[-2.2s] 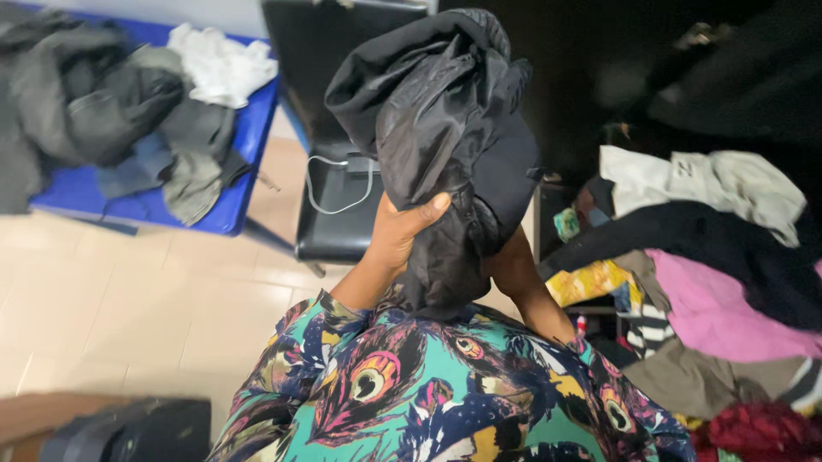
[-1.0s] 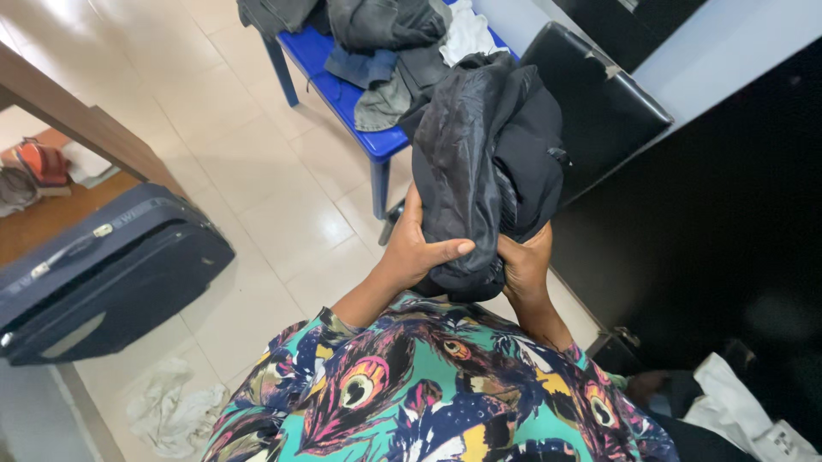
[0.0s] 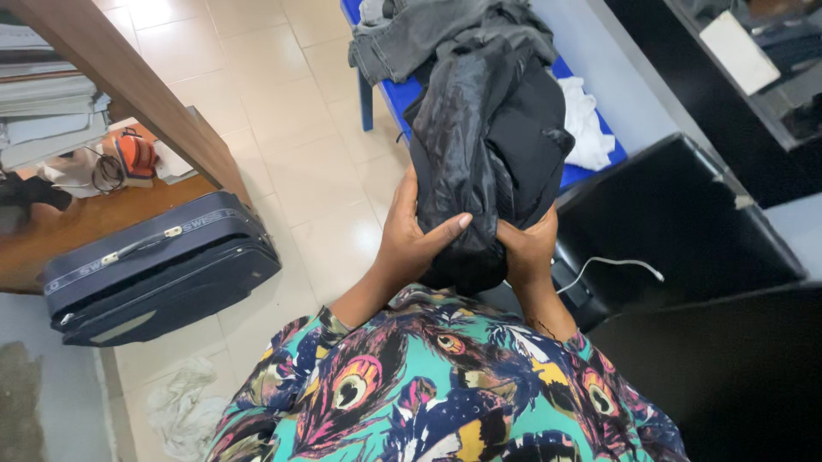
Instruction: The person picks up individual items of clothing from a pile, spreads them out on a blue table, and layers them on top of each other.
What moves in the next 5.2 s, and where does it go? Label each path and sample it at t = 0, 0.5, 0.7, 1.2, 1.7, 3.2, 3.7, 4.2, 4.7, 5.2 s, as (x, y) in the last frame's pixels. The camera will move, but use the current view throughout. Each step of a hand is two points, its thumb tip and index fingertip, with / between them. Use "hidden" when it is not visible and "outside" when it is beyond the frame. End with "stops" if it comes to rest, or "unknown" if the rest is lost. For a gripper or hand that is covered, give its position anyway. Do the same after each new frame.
black garment with shiny lining: (488, 154) (523, 102) (552, 104) (602, 105) (554, 133) (546, 117) stops
left hand: (466, 220)/(428, 153) (518, 139)/(477, 82) (534, 128)/(494, 80) (560, 61)/(537, 31) (518, 79)/(523, 33) (576, 158)/(625, 109) (556, 218)/(630, 182) (527, 304)/(605, 303) outside outside
right hand: (484, 215)/(514, 167) (540, 140)/(578, 88) (560, 127)/(600, 82) (589, 62)/(637, 19) (525, 81)/(551, 62) (566, 166)/(617, 105) (556, 210)/(619, 170) (531, 299)/(599, 283) outside outside

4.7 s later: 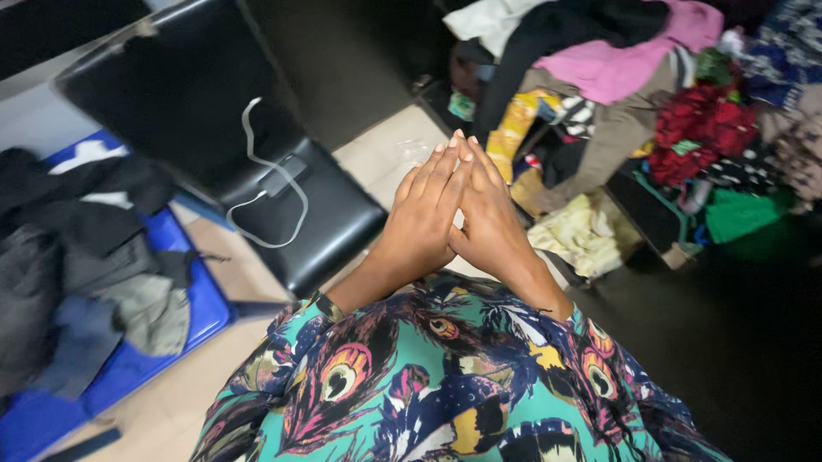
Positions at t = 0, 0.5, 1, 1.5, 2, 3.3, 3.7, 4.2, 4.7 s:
pale light-wash jeans: (491, 18) (491, 18) (491, 18) (491, 18) (491, 18) (525, 11) outside outside (443, 57)
left hand: (455, 218)/(465, 155) (547, 204)/(585, 140) (569, 115)/(604, 60) (584, 65)/(614, 2) (617, 5)/outside outside outside outside (503, 15)/outside
right hand: (441, 213)/(443, 155) (551, 193)/(559, 138) (566, 109)/(578, 67) (579, 58)/(586, 26) (609, 8)/outside outside outside outside (548, 8)/outside

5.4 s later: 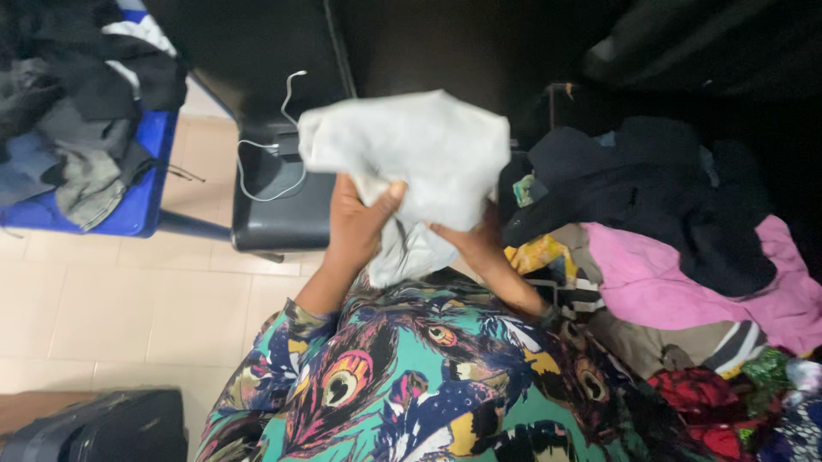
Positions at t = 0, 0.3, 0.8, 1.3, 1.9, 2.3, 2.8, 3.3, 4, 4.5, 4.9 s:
pale light-wash jeans: (417, 167) (430, 125) (390, 131) (411, 118) (495, 163) (525, 186) (508, 190) (459, 180) (312, 213) (185, 255) (116, 248)
left hand: (403, 187)/(381, 144) (419, 265)/(367, 165) (423, 221)/(409, 185) (465, 153)/(439, 129) (515, 141)/(510, 150) (541, 164)/(533, 157) (511, 158)/(512, 162) (455, 163)/(453, 156) (266, 244)/(259, 220) (87, 329)/(81, 299) outside
right hand: (431, 221)/(451, 188) (415, 199)/(434, 163) (411, 228)/(439, 141) (481, 244)/(500, 158) (539, 210)/(549, 189) (561, 194)/(568, 179) (544, 192)/(552, 177) (499, 185)/(499, 167) (318, 248)/(310, 212) (166, 307)/(155, 276) (62, 298)/(43, 267)

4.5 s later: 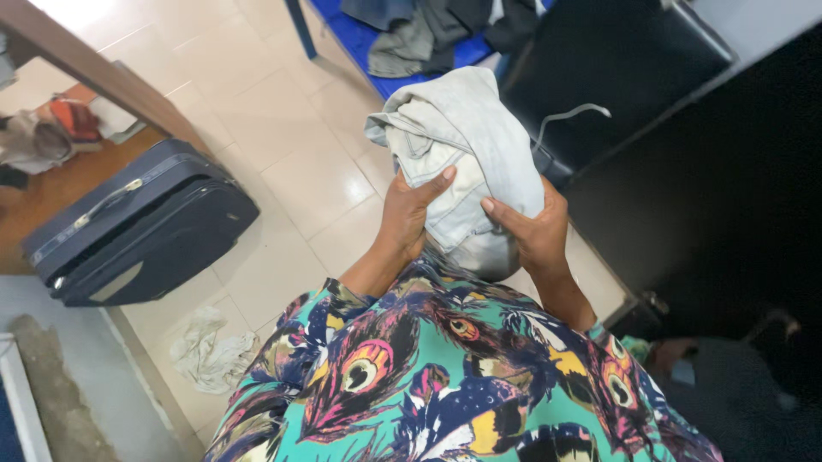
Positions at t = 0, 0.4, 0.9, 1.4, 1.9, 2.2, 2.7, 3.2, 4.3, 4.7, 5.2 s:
pale light-wash jeans: (456, 164) (426, 114) (380, 62) outside outside outside outside outside outside outside outside
left hand: (452, 172)/(446, 144) (412, 114)/(402, 91) (367, 63)/(345, 43) outside outside outside outside outside outside outside outside
right hand: (486, 203)/(497, 176) (457, 138)/(462, 107) (417, 78)/(413, 42) (309, 2)/outside outside outside outside outside outside outside outside

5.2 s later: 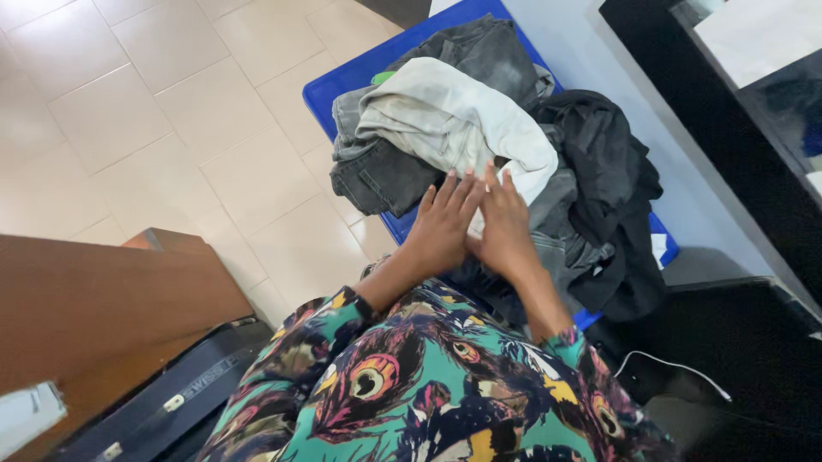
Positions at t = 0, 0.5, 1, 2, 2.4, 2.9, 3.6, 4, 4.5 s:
left hand: (461, 245)/(478, 182) (523, 347)/(556, 288) (466, 452)/(517, 428) outside outside outside outside outside outside
right hand: (465, 237)/(476, 174) (512, 336)/(522, 270) (453, 439)/(489, 384) outside outside outside outside outside outside

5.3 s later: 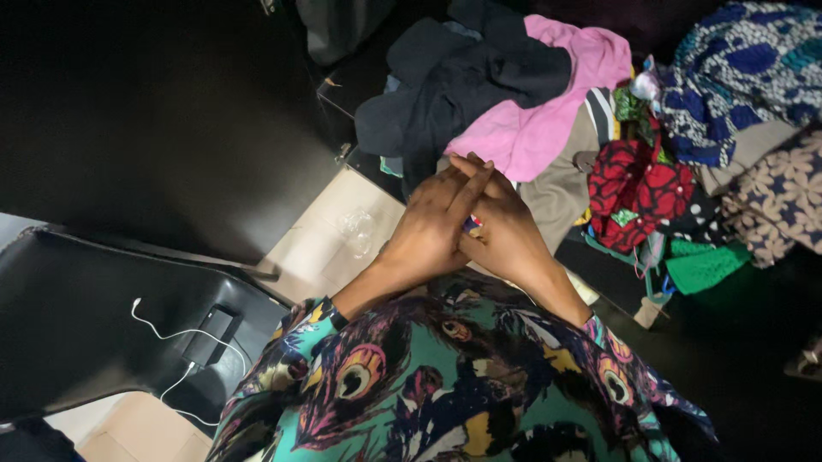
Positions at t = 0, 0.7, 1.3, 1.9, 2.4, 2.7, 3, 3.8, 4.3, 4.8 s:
dark navy garment: (475, 83) (475, 83) (476, 72) (472, 74) (466, 30) (444, 42) (397, 97) (350, 312) (345, 436) outside
left hand: (464, 238)/(487, 165) (468, 144)/(456, 85) (476, 118)/(455, 76) (461, 123)/(440, 84) (456, 106)/(395, 56) (418, 164)/(387, 123) (388, 243)/(364, 213) (371, 438)/(348, 443) outside outside
right hand: (459, 233)/(450, 185) (475, 127)/(480, 102) (496, 102)/(514, 58) (522, 50)/(531, 49) outside outside (470, 3)/outside (321, 382)/(286, 421) outside outside

